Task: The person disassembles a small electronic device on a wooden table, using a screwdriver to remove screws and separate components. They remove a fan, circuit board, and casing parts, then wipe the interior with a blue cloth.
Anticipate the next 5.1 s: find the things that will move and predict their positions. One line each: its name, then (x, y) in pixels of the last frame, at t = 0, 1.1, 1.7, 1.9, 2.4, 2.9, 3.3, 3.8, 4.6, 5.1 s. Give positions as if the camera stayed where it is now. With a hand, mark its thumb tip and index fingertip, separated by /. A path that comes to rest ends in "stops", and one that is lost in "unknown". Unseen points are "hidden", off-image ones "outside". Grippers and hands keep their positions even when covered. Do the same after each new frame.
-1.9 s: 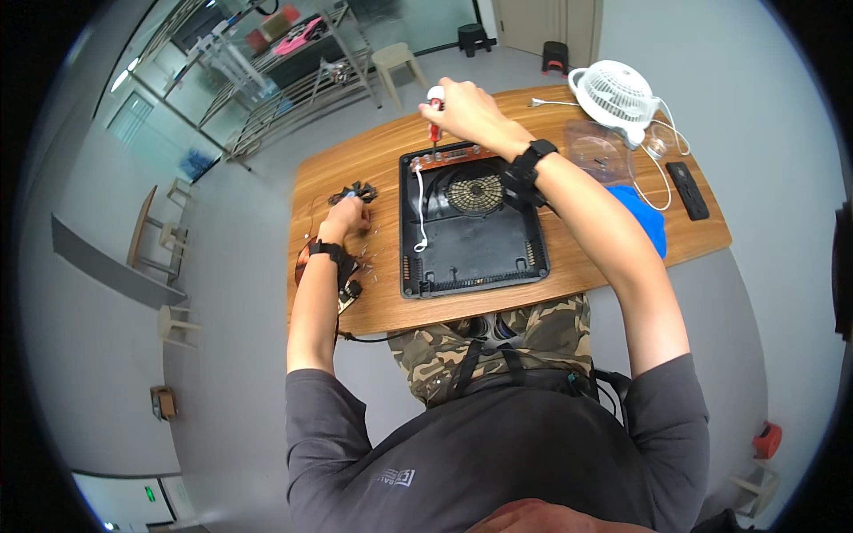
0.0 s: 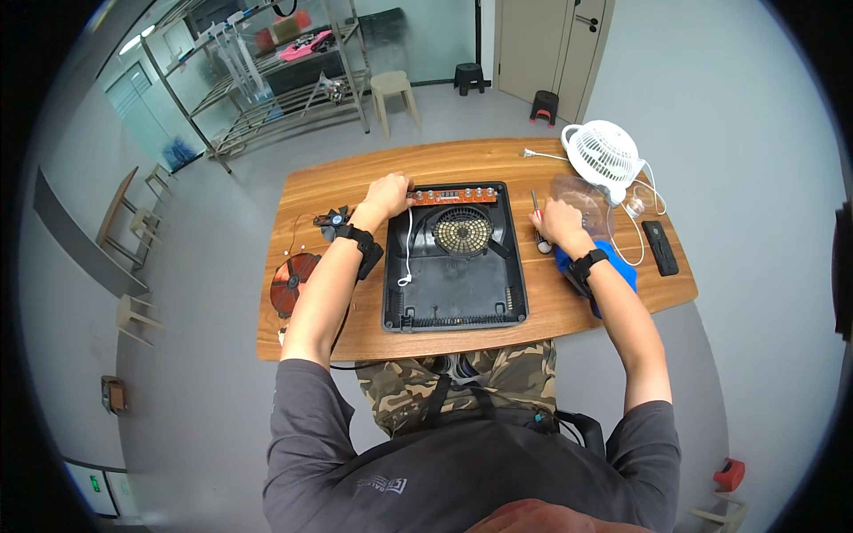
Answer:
narrow orange circuit board with white cable: (453, 197) (445, 189) (379, 179) (354, 188) (353, 192) stops
blue cloth: (608, 266) (608, 266) (608, 266) (608, 266) (608, 266) (608, 266) (608, 266) (608, 266) (585, 274) (529, 197)
left hand: (413, 201)/(408, 191) (409, 199)/(413, 185) (344, 192)/(344, 174) (323, 203)/(323, 190) (326, 206)/(326, 193) (330, 210)/(332, 200) (330, 210)/(330, 196) (388, 221)/(379, 205) (442, 281)/(442, 236) (447, 285)/(450, 239)
right hand: (533, 220)/(550, 212) (473, 201)/(481, 186) (417, 184)/(427, 167) (390, 192)/(398, 172) (382, 199)/(387, 184) (383, 200)/(387, 189) (380, 204)/(385, 189) (498, 169)/(504, 160) (585, 284)/(584, 250) (528, 189)/(528, 154)

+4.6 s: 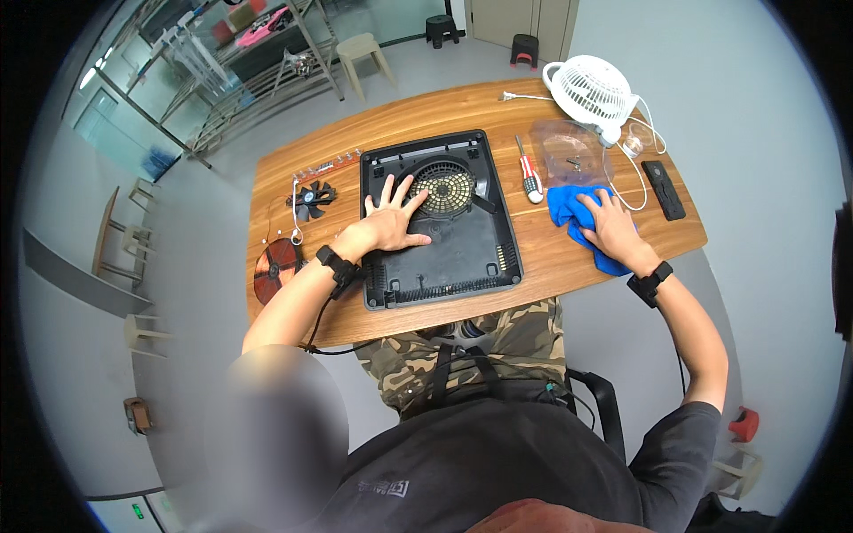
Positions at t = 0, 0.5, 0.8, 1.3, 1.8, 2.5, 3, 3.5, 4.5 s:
blue cloth: (585, 224) (505, 144) (450, 159) (456, 160) (452, 157) (456, 158) stops
right hand: (587, 234)/(582, 197) (511, 134)/(507, 96) (455, 157)/(450, 126) (457, 171)/(455, 135) (457, 168)/(449, 140) (453, 170)/(444, 137) (451, 166)/(450, 139) (462, 163)/(469, 126) (466, 166)/(456, 135)

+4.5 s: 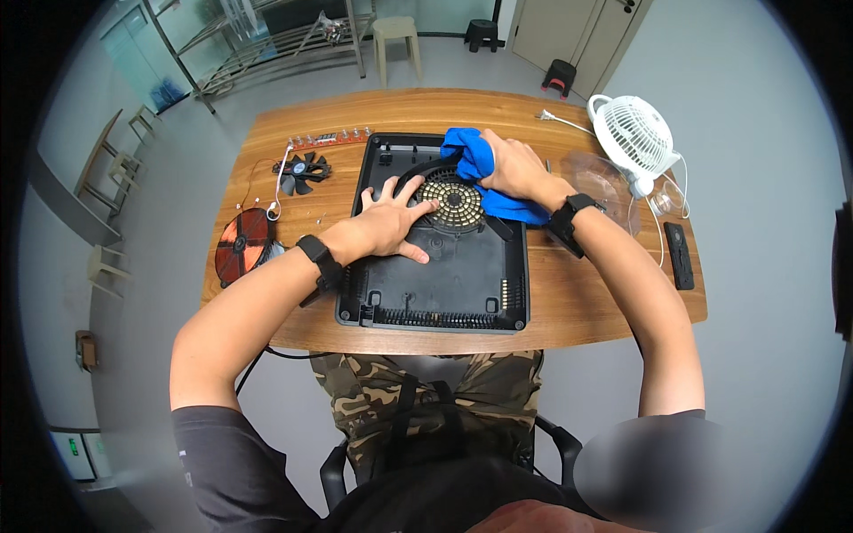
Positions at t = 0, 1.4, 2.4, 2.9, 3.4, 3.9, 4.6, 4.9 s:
blue cloth: (484, 175) (502, 193) (502, 210) (444, 156) (450, 156) (429, 159) (397, 161) (405, 166)
right hand: (485, 178)/(483, 142) (483, 187)/(501, 153) (480, 216)/(485, 176) (440, 160)/(443, 123) (432, 159)/(431, 123) (434, 163)/(417, 126) (388, 179)/(395, 143) (394, 177)/(388, 147)

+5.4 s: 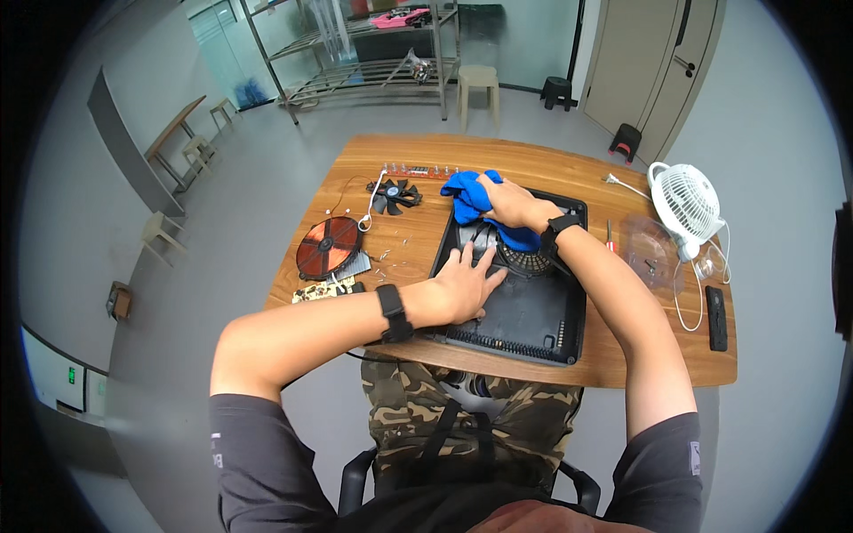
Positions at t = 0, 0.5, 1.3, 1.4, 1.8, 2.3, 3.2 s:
blue cloth: (482, 207) (481, 209) (466, 248) (468, 249) (459, 197) (462, 204) (535, 235)
left hand: (480, 315)/(503, 270) (464, 331)/(484, 290) (455, 336)/(483, 293) stops
right hand: (481, 216)/(477, 183) (477, 221)/(477, 188) (459, 266)/(426, 234) (462, 265)/(426, 236) (456, 205)/(457, 169) (453, 223)/(463, 193) (530, 262)/(528, 227)

